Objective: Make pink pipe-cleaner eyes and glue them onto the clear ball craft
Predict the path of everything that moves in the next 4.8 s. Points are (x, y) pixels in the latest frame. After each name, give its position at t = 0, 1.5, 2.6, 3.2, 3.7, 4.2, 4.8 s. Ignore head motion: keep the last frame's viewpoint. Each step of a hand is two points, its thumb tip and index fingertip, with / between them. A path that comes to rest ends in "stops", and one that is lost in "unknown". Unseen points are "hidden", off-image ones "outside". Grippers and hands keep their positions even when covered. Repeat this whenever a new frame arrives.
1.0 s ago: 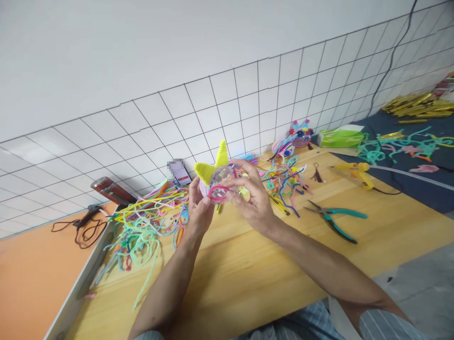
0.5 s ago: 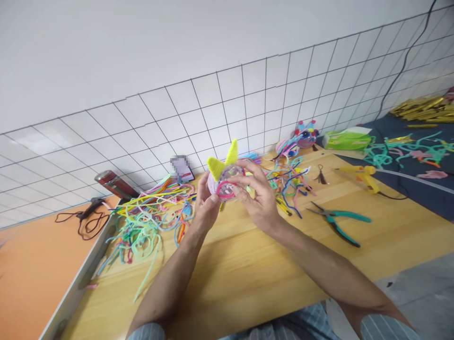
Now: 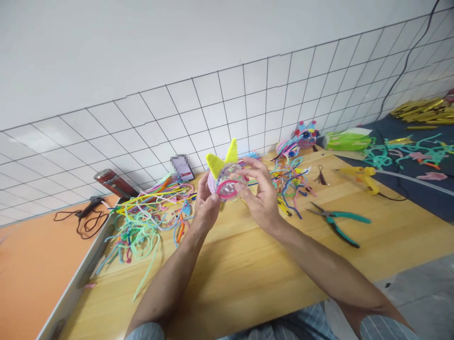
clear ball craft with yellow ears and lilac back: (227, 181) (230, 181) (240, 188) (243, 191) stops
pink pipe-cleaner eye loop: (228, 190) (220, 190) (235, 191) (242, 194) (240, 199) (235, 201) (237, 201)
pink pipe-cleaner eye loop: hidden (242, 177) (250, 184) (256, 187) (254, 190) stops
left hand: (217, 193)/(211, 172) (212, 192)/(218, 182) (230, 195)/(232, 183) (235, 198)/(236, 183) (235, 201)/(239, 187) (233, 202)/(233, 195) (234, 200)/(236, 192)
right hand: (235, 184)/(234, 174) (230, 186)/(246, 162) (240, 188)/(250, 175) (248, 190)/(254, 179) (243, 196)/(256, 178) (238, 200)/(262, 176) (240, 198)/(261, 175)

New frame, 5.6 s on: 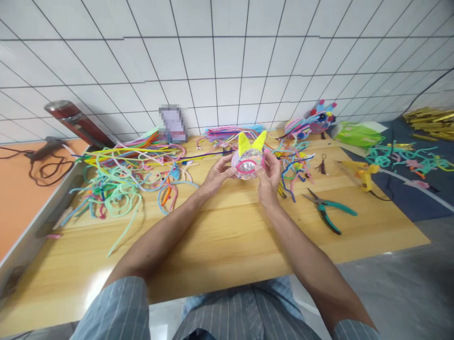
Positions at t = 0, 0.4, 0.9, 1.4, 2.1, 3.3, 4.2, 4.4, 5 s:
clear ball craft with yellow ears and lilac back: (248, 163) (247, 162) (249, 161) (249, 161) (244, 163) (241, 166) (217, 158) stops
pink pipe-cleaner eye loop: (247, 166) (252, 168) (256, 169) (254, 167) (248, 168) (243, 169) (188, 147) stops
left hand: (238, 169)/(238, 155) (241, 170)/(235, 153) (243, 173)/(237, 152) (241, 169)/(238, 149) (238, 169)/(235, 151) (232, 167)/(232, 154) (193, 143)/(223, 144) (195, 145)/(223, 145) (193, 141)/(219, 142)
right hand: (256, 165)/(265, 153) (262, 166)/(265, 152) (265, 168)/(265, 152) (262, 165)/(265, 153) (257, 165)/(262, 152) (262, 163)/(270, 150) (255, 150)/(245, 153) (252, 149)/(241, 154) (249, 147)/(238, 150)

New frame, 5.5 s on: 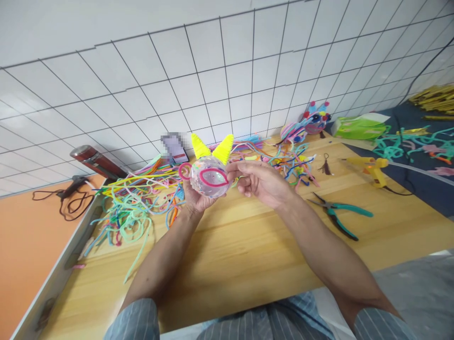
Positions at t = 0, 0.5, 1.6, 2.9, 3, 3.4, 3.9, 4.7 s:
clear ball craft with yellow ears and lilac back: (209, 177) (212, 175) (209, 166) (214, 167) (214, 167) (216, 168) (219, 167) (226, 170)
pink pipe-cleaner eye loop: (185, 171) (189, 169) (226, 176) (232, 177) (232, 177) (233, 176) (236, 175) (238, 174)
left hand: (189, 166)/(214, 161) (191, 168)/(216, 161) (225, 179)/(201, 155) (228, 180)/(207, 155) (228, 181)/(208, 155) (226, 179)/(209, 155) (226, 178)/(211, 155) (230, 180)/(220, 159)
right hand: (233, 167)/(226, 169) (236, 164)/(230, 167) (230, 174)/(218, 169) (230, 175)/(221, 171) (230, 175)/(221, 171) (229, 181)/(224, 171) (231, 178)/(224, 171) (234, 179)/(229, 171)

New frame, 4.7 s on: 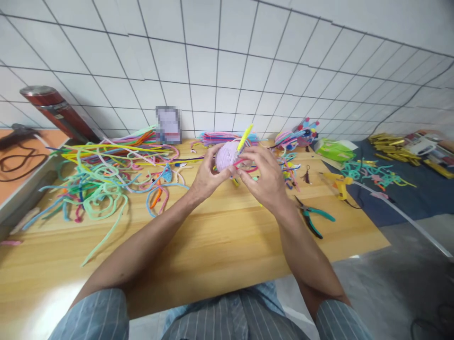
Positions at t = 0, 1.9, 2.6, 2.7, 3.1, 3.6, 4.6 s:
clear ball craft with yellow ears and lilac back: (232, 158) (229, 190) stops
pink pipe-cleaner eye loop: (245, 164) (238, 201) stops
yellow hot glue gun: (338, 182) (292, 176) (262, 198) stops
left hand: (235, 168)/(225, 146) (230, 203)/(221, 180) stops
right hand: (239, 168)/(237, 159) (285, 180)/(284, 181) (261, 207)/(259, 203) stops

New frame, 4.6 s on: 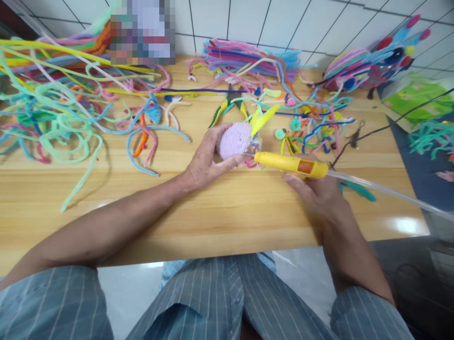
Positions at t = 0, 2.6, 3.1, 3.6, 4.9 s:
pink pipe-cleaner eye loop: (251, 161) (251, 161) (254, 158) (250, 164) (257, 150)
yellow hot glue gun: (292, 165) (415, 155) stops
right hand: (281, 175)/(280, 169) (282, 169)/(278, 165) (249, 158)/(261, 156) (254, 158)/(260, 160) (271, 146)/(271, 142)

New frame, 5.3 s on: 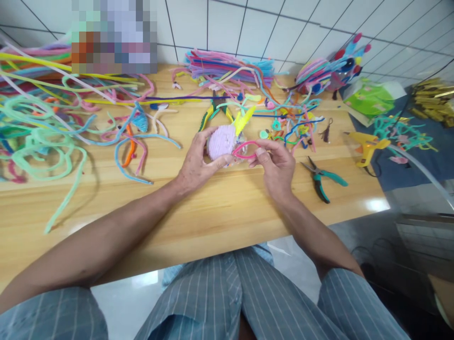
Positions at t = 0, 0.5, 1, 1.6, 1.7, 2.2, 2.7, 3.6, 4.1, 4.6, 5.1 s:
left hand: (232, 162)/(218, 129) (232, 164)/(218, 129) (233, 162)/(218, 131) (230, 162)/(216, 132) (230, 162)/(216, 132) (227, 159)/(217, 132) (223, 157)/(215, 125) (223, 163)/(213, 129) (226, 172)/(217, 130) (227, 172)/(219, 130) (226, 177)/(211, 133)
right hand: (256, 147)/(253, 144) (254, 148)/(251, 145) (254, 149)/(249, 147) (252, 150)/(247, 147) (251, 150)/(246, 146) (251, 154)/(245, 144) (252, 150)/(245, 142) (250, 143)/(245, 138) (250, 146)/(247, 143) (248, 147)/(245, 142) (250, 149)/(245, 135)

